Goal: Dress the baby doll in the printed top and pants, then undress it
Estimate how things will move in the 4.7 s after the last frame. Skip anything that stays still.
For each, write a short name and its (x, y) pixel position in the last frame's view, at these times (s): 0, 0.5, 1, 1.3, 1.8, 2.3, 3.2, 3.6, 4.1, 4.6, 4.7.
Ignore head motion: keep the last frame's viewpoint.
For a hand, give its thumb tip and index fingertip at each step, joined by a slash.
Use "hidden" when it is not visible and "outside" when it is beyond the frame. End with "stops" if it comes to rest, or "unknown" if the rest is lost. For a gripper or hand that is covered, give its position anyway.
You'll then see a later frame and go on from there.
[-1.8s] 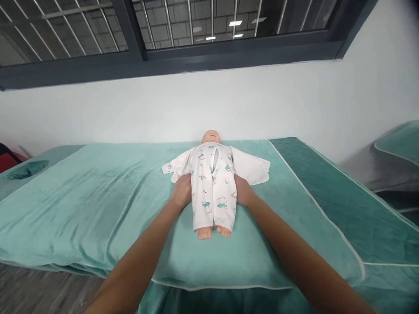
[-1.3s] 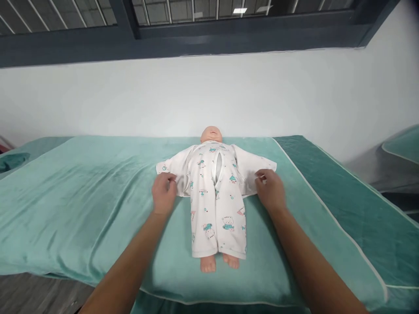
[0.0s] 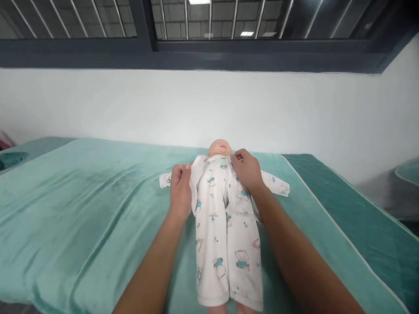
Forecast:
left hand: (189, 169)/(188, 180) (214, 156)/(213, 159) (221, 151)/(221, 153) (223, 152)/(223, 153) (225, 154)/(222, 154) (223, 158)/(223, 154) (221, 164)/(223, 168) (226, 164)/(230, 158) (226, 164)/(228, 158) stops
right hand: (232, 158)/(233, 163) (224, 160)/(231, 164) (227, 153)/(229, 155) (226, 153)/(226, 155) (222, 158)/(225, 156) (222, 162)/(223, 155) (229, 180)/(233, 183) (227, 173)/(231, 175) (228, 170)/(229, 166) (225, 168)/(222, 160) (225, 168)/(222, 160)

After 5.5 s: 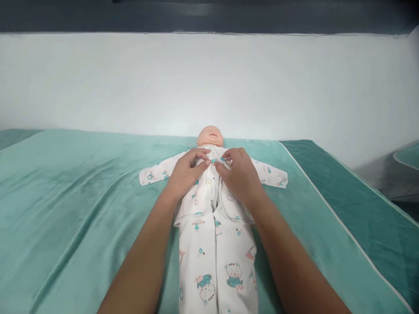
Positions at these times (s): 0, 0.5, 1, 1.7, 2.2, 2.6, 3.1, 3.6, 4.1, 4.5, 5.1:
left hand: (208, 161)/(208, 164) (211, 161)/(209, 166) (213, 161)/(212, 168) (213, 165)/(215, 173) (208, 166)/(211, 175) (208, 166)/(211, 173) (212, 167)/(210, 172) (213, 175)/(210, 186) (210, 186)/(207, 190) (218, 177)/(212, 180) (217, 175)/(210, 178)
right hand: (218, 164)/(221, 161) (218, 160)/(220, 165) (214, 164)/(215, 164) (213, 172)/(211, 161) (211, 175)/(210, 160) (210, 176)/(209, 162) (215, 189)/(221, 189) (217, 191)/(218, 190) (224, 191)/(232, 197) (222, 171)/(230, 186) (213, 170)/(219, 187)

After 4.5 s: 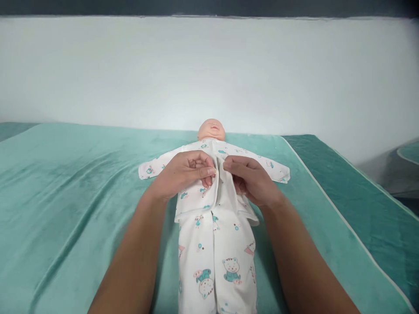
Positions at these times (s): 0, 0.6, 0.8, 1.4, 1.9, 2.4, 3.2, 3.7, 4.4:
left hand: (219, 170)/(212, 174) (218, 169)/(211, 172) (217, 169)/(210, 172) (217, 171)/(211, 171) (210, 180)/(208, 172) (205, 182)/(207, 175) (205, 182)/(206, 174) (206, 183)/(204, 174) (205, 183)/(200, 175)
right hand: (223, 164)/(231, 179) (214, 163)/(220, 181) (214, 160)/(221, 178) (215, 157)/(219, 172) (214, 158)/(217, 173) (214, 159)/(217, 175) (212, 160)/(214, 175) (211, 167)/(212, 175) (217, 184)/(211, 175)

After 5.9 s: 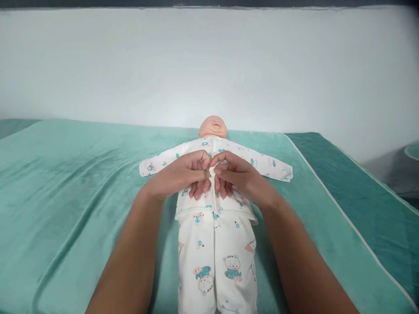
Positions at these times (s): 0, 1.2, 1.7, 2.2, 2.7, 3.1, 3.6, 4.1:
white printed baby top: (213, 176) (216, 178) (213, 175) (212, 172) (215, 176) (213, 187) (207, 189) (208, 182)
left hand: (209, 178)/(204, 173) (205, 146)/(214, 138) (155, 175)/(156, 156) (138, 167)/(143, 153) (142, 183)/(142, 165) (156, 196)/(163, 178) (151, 193)/(159, 178) (150, 192)/(160, 182)
right hand: (214, 169)/(211, 168) (224, 145)/(214, 142) (267, 174)/(270, 160) (283, 174)/(280, 163) (268, 200)/(264, 181) (255, 238)/(253, 212) (232, 204)/(223, 197) (225, 206)/(213, 198)

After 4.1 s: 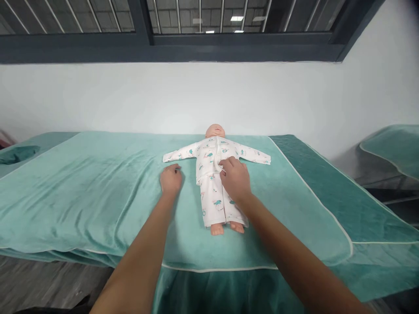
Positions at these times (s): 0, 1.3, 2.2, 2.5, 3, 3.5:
right hand: (226, 170)/(219, 167) (234, 193)/(225, 184) (228, 221)/(219, 217) (226, 220)/(223, 222) (250, 226)/(245, 212) (245, 225)/(248, 227)

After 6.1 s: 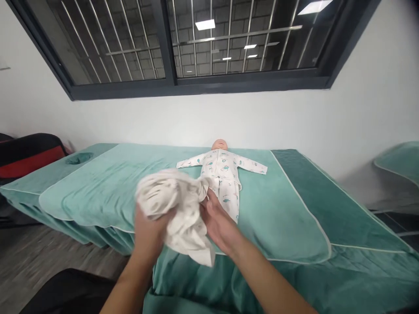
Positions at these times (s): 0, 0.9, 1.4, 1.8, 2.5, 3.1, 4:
crumpled cream baby garment: (175, 209) (272, 191) (291, 201) stops
left hand: (176, 204)/(163, 188) (201, 184)/(203, 179) (217, 149)/(221, 148) (218, 148)/(222, 147) (217, 150)/(224, 148) (217, 150)/(222, 148) (219, 149)/(220, 149)
right hand: (207, 202)/(201, 185) (271, 186)/(274, 178) (224, 151)/(224, 147) stops

